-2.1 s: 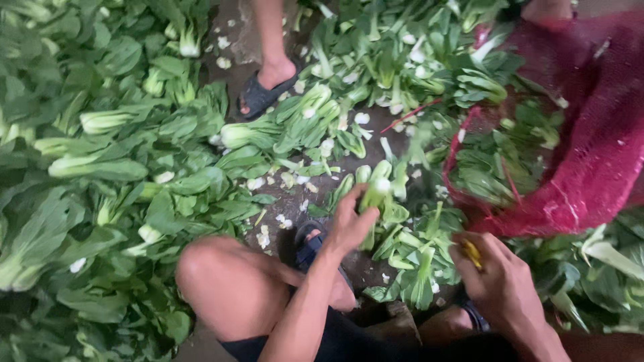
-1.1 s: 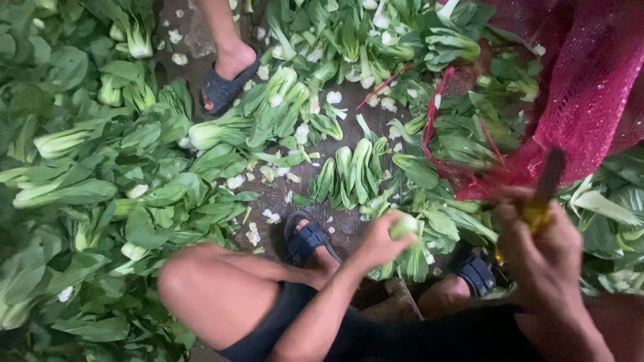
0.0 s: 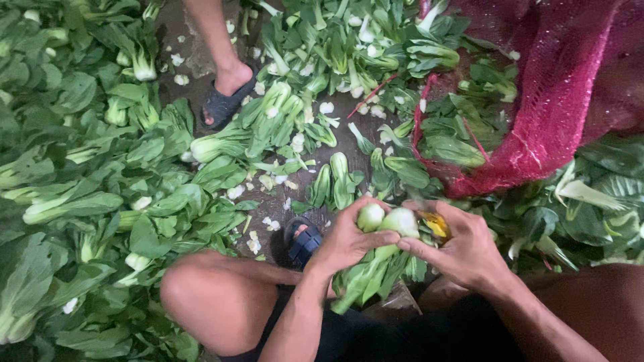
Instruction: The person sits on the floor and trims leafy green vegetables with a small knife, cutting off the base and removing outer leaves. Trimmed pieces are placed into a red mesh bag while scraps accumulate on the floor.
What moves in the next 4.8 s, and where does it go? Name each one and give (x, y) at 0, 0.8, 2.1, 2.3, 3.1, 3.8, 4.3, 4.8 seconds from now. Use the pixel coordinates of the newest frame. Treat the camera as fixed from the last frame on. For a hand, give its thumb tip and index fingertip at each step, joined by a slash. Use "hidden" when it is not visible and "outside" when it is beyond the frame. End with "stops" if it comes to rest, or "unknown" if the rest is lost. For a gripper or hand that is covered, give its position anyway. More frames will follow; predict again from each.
yellow-handled knife: (435, 223) (414, 249) (475, 198) (461, 205) (436, 232) (468, 191) hidden hidden
bok choy: (369, 218) (353, 232) (351, 184) (353, 180) (393, 267) (374, 277) (348, 234) hidden
bok choy: (387, 246) (371, 272) (360, 172) (360, 172) (415, 263) (396, 271) (346, 234) hidden
bok choy: (341, 179) (341, 179) (341, 179) (340, 158) (405, 233) (379, 249) (295, 229) hidden
left hand: (399, 238)/(391, 210) (380, 262)/(376, 238) (371, 192)/(360, 189) (364, 190)/(351, 180) (394, 255)/(403, 239) (375, 257)/(380, 248) (325, 205)/(330, 202) (241, 124)/(243, 123)
right hand: (403, 241)/(412, 203) (445, 262)/(429, 224) (450, 212)/(453, 197) (441, 218)/(443, 203) (428, 249)/(435, 214) (475, 216)/(479, 205) unknown

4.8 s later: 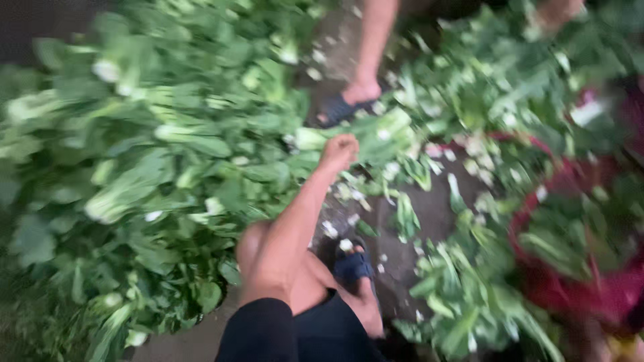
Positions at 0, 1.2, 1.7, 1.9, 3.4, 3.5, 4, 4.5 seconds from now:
yellow-handled knife: hidden (481, 332) outside outside (492, 339) (504, 336) outside outside
small bok choy bunch: hidden (474, 347) (464, 340) (436, 289) (475, 332) (472, 330) (487, 344) (470, 329)
left hand: (355, 141)/(356, 140) (471, 345)/(489, 353) (468, 340)/(470, 341) (462, 294)/(458, 301) (486, 338)/(483, 315) (486, 338)/(481, 316) (491, 351)/(502, 327) (495, 226)/(496, 215)
right hand: (590, 337)/(579, 329) outside/(520, 336) outside/(569, 349) outside outside/(527, 357) outside/(544, 356) outside outside/(604, 360)

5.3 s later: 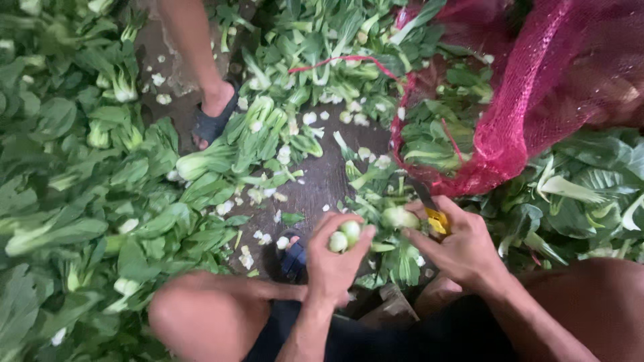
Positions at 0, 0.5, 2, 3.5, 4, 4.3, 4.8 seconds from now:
yellow-handled knife: (431, 211) (426, 236) hidden (540, 259) (538, 270) (571, 281) outside
small bok choy bunch: (344, 236) (360, 246) hidden hidden hidden hidden hidden
handful of bok choy: hidden hidden hidden (335, 138) (325, 166) stops
pile of loose leaf scraps: (392, 221) (392, 221) (392, 221) (392, 221) (412, 223) (443, 228) outside
left hand: (377, 236)/(367, 224) (383, 250)/(366, 241) (308, 147)/(310, 146) (345, 162)/(328, 153) (394, 207)/(371, 186) (448, 269)/(431, 228) (603, 262)/(612, 225)

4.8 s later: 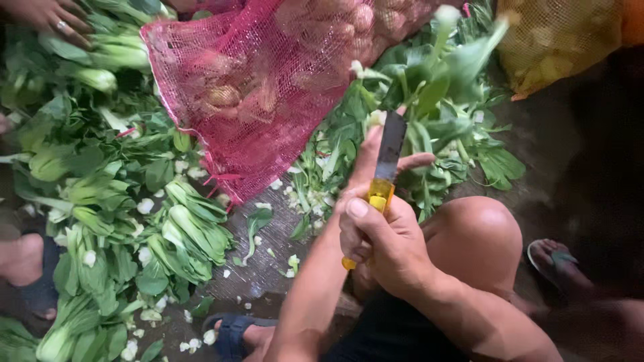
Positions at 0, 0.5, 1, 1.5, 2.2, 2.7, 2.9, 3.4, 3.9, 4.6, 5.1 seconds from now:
yellow-handled knife: (383, 181) (338, 202) (294, 187) (257, 252) (282, 248) (263, 251) (305, 182) (309, 192) (251, 247) (289, 214) (261, 171)
handful of bok choy: (189, 233) (192, 233) (164, 228) stops
pile of loose leaf scraps: (438, 90) (377, 115) stops
bok choy: hidden hidden (184, 250) (232, 273) (265, 269) (252, 261) (250, 258) (248, 191) (236, 278) (254, 277) (245, 262)
bok choy: hidden hidden (66, 324) (66, 324) (66, 324) (66, 324) (66, 324) (229, 215) outside outside (148, 332)
left hand: (412, 162)/(400, 131) (206, 221)/(150, 235) (196, 243)/(170, 242) (245, 289)/(221, 260) (290, 277)/(257, 239) (256, 277)/(238, 258) (257, 261)/(246, 250) (268, 185)/(254, 185) (257, 268)/(228, 255) (273, 276)/(244, 262) (236, 248)/(238, 241)
right hand: (354, 208)/(342, 211) (321, 228)/(312, 235) (283, 214)/(280, 218) (244, 285)/(234, 251) (273, 272)/(255, 240) (292, 243)/(274, 223) (303, 198)/(301, 183) (296, 203)/(296, 188) (280, 249)/(268, 229) (288, 243)/(277, 216) (264, 204)/(252, 184)

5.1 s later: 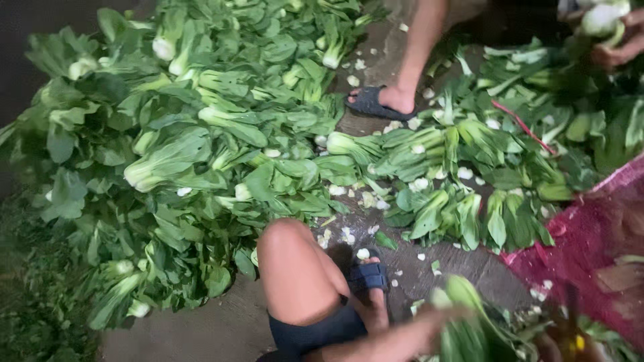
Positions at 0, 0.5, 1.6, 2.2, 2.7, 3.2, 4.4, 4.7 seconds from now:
yellow-handled knife: (574, 332) (610, 354) outside outside outside outside outside outside
bok choy: hidden hidden outside outside outside (466, 240) (491, 359) (479, 361)
bok choy: hidden hidden (494, 239) (494, 239) (494, 239) hidden outside outside
left hand: (470, 314)/(469, 309) (391, 144)/(390, 145) outside/(518, 354) outside (498, 347)/(490, 342) (476, 251)/(466, 233) outside/(528, 361) outside/(505, 358)
right hand: (527, 337)/(542, 316) outside/(582, 352) outside outside outside outside outside outside

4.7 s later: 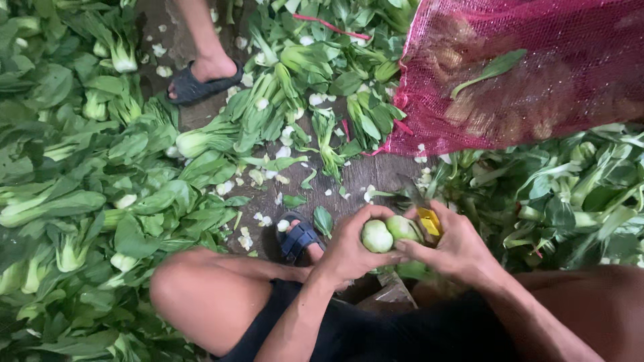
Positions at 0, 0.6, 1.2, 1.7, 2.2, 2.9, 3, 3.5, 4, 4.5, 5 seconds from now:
yellow-handled knife: (425, 213) (394, 240) (444, 222) (425, 192) (460, 157) (457, 203) (449, 204) (402, 217) (399, 229) (434, 224) (462, 210)
bok choy: (376, 236) (364, 236) (380, 239) (391, 221) hidden hidden hidden hidden hidden hidden hidden
bok choy: (402, 233) (391, 245) (426, 235) hidden hidden hidden hidden hidden hidden hidden hidden
bok choy: (326, 143) (326, 143) (326, 143) (326, 143) (326, 143) (362, 164) (372, 171) (387, 244) (387, 252) (410, 239) (346, 122)
left hand: (403, 255)/(391, 219) (389, 258)/(389, 235) (408, 255)/(399, 230) (405, 225)/(406, 205) (50, 50)/(69, 55) (362, 166)/(353, 154) (373, 175)/(366, 161) (399, 230)/(396, 212) (399, 239)/(397, 223) (414, 247)/(417, 216) (364, 120)/(345, 122)
right hand: (407, 246)/(410, 219) (440, 274)/(416, 235) (423, 240)/(436, 218) (413, 198)/(417, 176) (438, 174)/(443, 161) (440, 210)/(444, 195) (437, 210)/(441, 194) (428, 242)/(427, 213) (435, 238)/(433, 211) (415, 234)/(424, 217) (443, 209)/(450, 193)

